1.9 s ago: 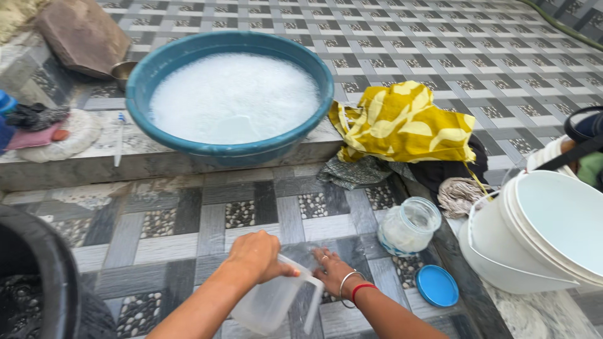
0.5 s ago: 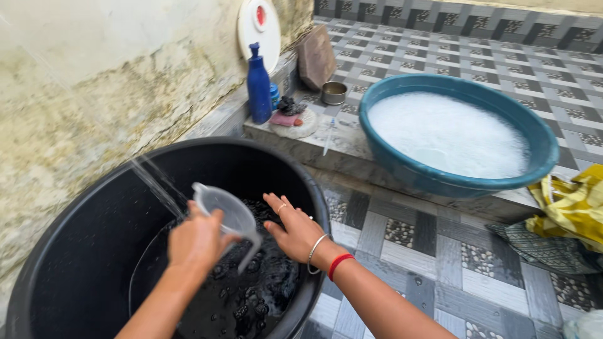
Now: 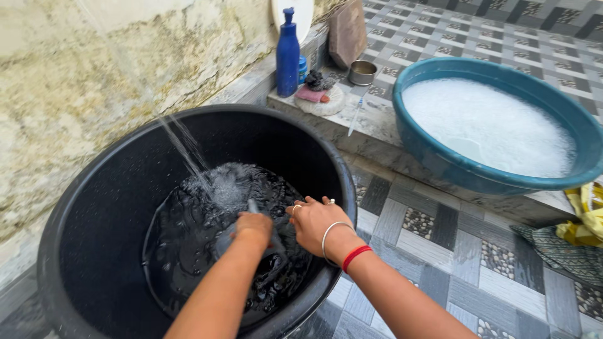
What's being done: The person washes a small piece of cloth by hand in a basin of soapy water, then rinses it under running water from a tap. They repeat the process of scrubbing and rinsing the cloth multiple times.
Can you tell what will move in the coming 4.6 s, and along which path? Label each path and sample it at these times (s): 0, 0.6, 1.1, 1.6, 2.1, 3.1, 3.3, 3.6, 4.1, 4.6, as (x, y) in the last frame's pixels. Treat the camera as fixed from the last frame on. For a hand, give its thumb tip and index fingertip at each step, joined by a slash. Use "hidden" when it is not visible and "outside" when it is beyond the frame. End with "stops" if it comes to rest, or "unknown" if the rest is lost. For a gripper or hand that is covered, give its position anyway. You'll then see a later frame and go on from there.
translucent plastic mug: (253, 247) (277, 226) (319, 178) (495, 213) (561, 292) (555, 288) stops
left hand: (268, 245)/(263, 226) (281, 236)/(264, 227) (314, 205)/(295, 192) (515, 240)/(492, 222) (569, 310)/(558, 293) outside outside outside outside outside
right hand: (297, 222)/(291, 212) (303, 196)/(307, 166) (367, 156)/(350, 180) (542, 230)/(520, 233) (583, 315)/(573, 309) outside outside outside outside outside

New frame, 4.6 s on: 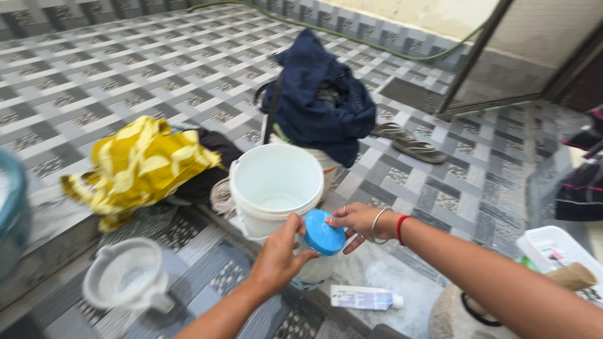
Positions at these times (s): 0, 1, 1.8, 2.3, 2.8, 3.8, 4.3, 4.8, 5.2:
clear jar: (313, 264) (336, 243) (336, 243) (336, 243) hidden hidden hidden hidden hidden
blue jar lid: (323, 233) (338, 220) (338, 220) (338, 220) hidden hidden hidden hidden hidden
small beige cloth: (222, 197) (222, 197) (222, 197) (135, 227) (0, 233) outside outside outside outside
left hand: (317, 255)/(302, 229) (207, 208)/(214, 202) (228, 220)/(224, 214) (82, 217)/(106, 216) (2, 231)/(3, 215) outside outside outside outside
right hand: (326, 221)/(324, 224) (240, 222)/(237, 216) (235, 225)/(235, 206) (155, 231)/(158, 226) (19, 210)/(2, 214) outside outside outside outside

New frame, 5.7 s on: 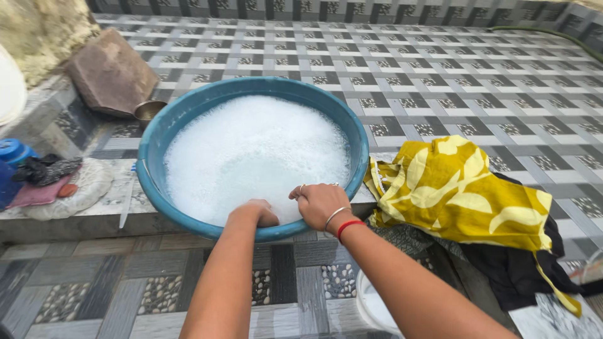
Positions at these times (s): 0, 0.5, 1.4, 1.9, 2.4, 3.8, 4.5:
left hand: (272, 227)/(267, 215) (245, 189)/(257, 183) outside outside outside outside outside
right hand: (302, 198)/(291, 197) (287, 167)/(279, 174) outside/(241, 338) outside outside outside outside

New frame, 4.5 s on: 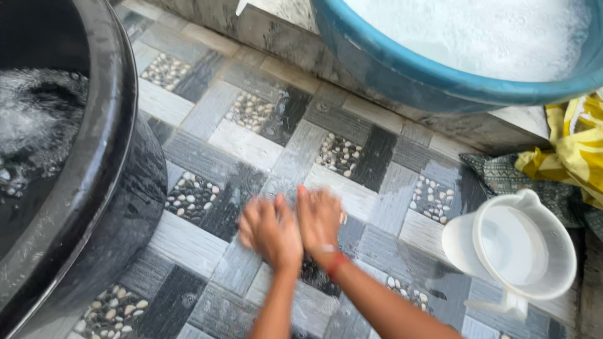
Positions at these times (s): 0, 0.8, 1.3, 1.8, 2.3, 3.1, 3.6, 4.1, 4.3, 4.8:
left hand: (282, 201)/(273, 205) (293, 193)/(287, 199) (295, 195)/(288, 197) (295, 205)/(297, 204) (306, 200)/(298, 193) (297, 187)/(289, 190) (348, 175)/(344, 181) outside/(536, 284) outside outside
right hand: (304, 193)/(302, 210) (309, 216)/(311, 217) (304, 194)/(305, 199) (305, 205)/(306, 209) (312, 194)/(314, 200) (313, 180)/(313, 196) (375, 184)/(362, 181) (512, 290)/(492, 267) outside unknown

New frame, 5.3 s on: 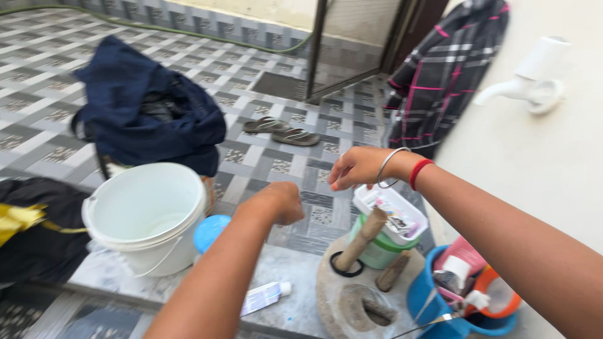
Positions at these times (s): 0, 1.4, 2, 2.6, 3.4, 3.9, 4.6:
small white tray of sachets: (390, 213) (313, 252) (354, 298) (353, 299) (353, 286) stops
green lidded container: (382, 245) (382, 245) (382, 245) (376, 234) (378, 234) (378, 184) (90, 280)
left hand: (291, 213)/(287, 213) (276, 231)/(282, 238) (305, 297)/(309, 277) (307, 300)/(309, 277) (311, 296)/(312, 273) (288, 265)/(284, 247) outside/(88, 274)
right hand: (334, 188)/(334, 185) (325, 202)/(324, 182) (380, 214)/(361, 200) (378, 240)/(367, 196) (378, 256)/(363, 199) (382, 210)/(356, 152) (63, 301)/(100, 206)

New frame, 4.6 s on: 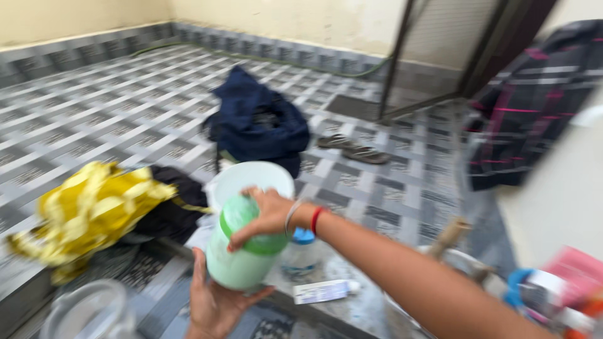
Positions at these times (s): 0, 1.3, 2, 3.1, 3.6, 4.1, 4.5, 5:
clear jar: (301, 257) (302, 256) (311, 263) (328, 236) (410, 230) (460, 256) (472, 263) (472, 263)
blue jar lid: (302, 234) (304, 226) (313, 232) (326, 209) (413, 194) (465, 214) (485, 226) (499, 240)
green lidded container: (245, 241) (235, 299) (235, 299) (235, 299) hidden hidden hidden hidden
left hand: (192, 248)/(238, 240) (275, 252)/(275, 250) (301, 229)/(297, 229) (335, 234)/(311, 193) (422, 220)/(387, 177) (472, 239)/(431, 198) (467, 201)/(448, 213) (425, 202)/(412, 218)
right hand: (237, 248)/(248, 193) (295, 255)/(310, 201) (304, 255)/(313, 211) (325, 246)/(334, 203) (426, 210)/(415, 195) (469, 213)/(464, 218) (493, 223)/(487, 224) (451, 195)/(463, 193)

